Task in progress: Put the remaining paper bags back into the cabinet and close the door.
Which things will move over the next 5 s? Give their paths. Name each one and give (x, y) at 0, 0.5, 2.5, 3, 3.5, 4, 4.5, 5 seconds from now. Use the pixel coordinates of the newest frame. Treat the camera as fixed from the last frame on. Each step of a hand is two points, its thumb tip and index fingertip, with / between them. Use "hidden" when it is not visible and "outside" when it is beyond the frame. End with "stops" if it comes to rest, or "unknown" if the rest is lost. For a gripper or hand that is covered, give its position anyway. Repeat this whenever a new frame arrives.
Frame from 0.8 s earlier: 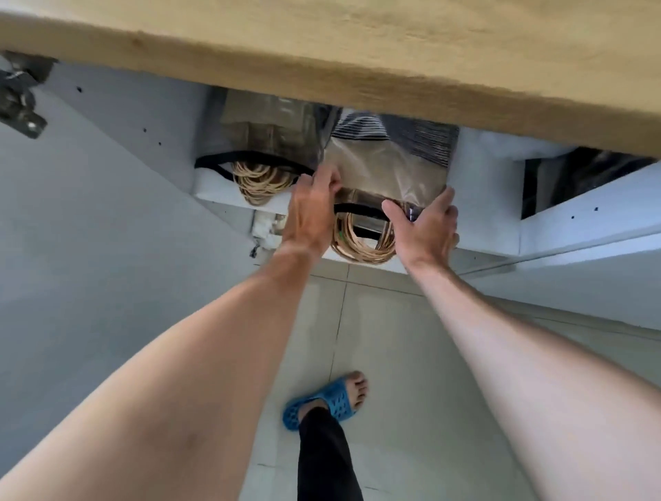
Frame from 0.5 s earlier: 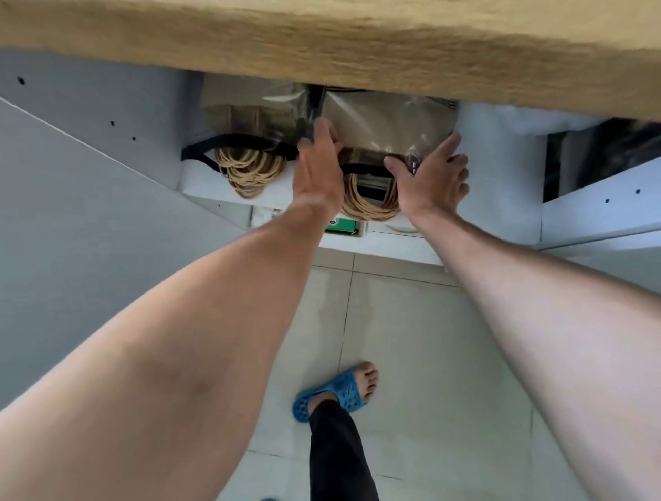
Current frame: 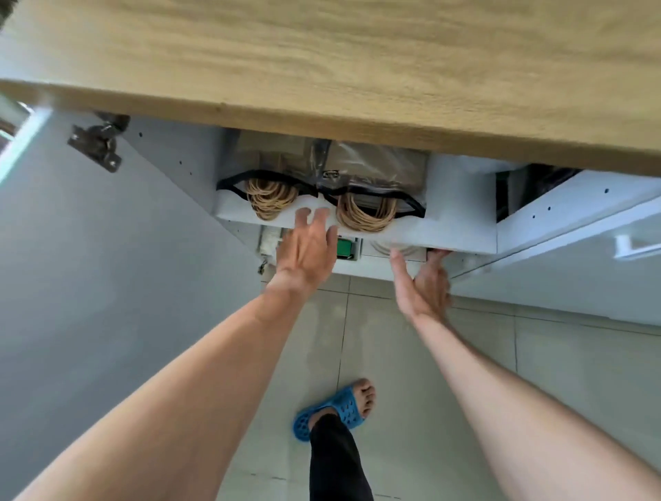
white cabinet door: (98, 289) (98, 289) hidden hidden (328, 204) (397, 172) hidden hidden
left hand: (333, 222)/(326, 211) outside unknown
right hand: (396, 250)/(431, 252) outside/(339, 433) outside outside outside (635, 24)/outside outside outside

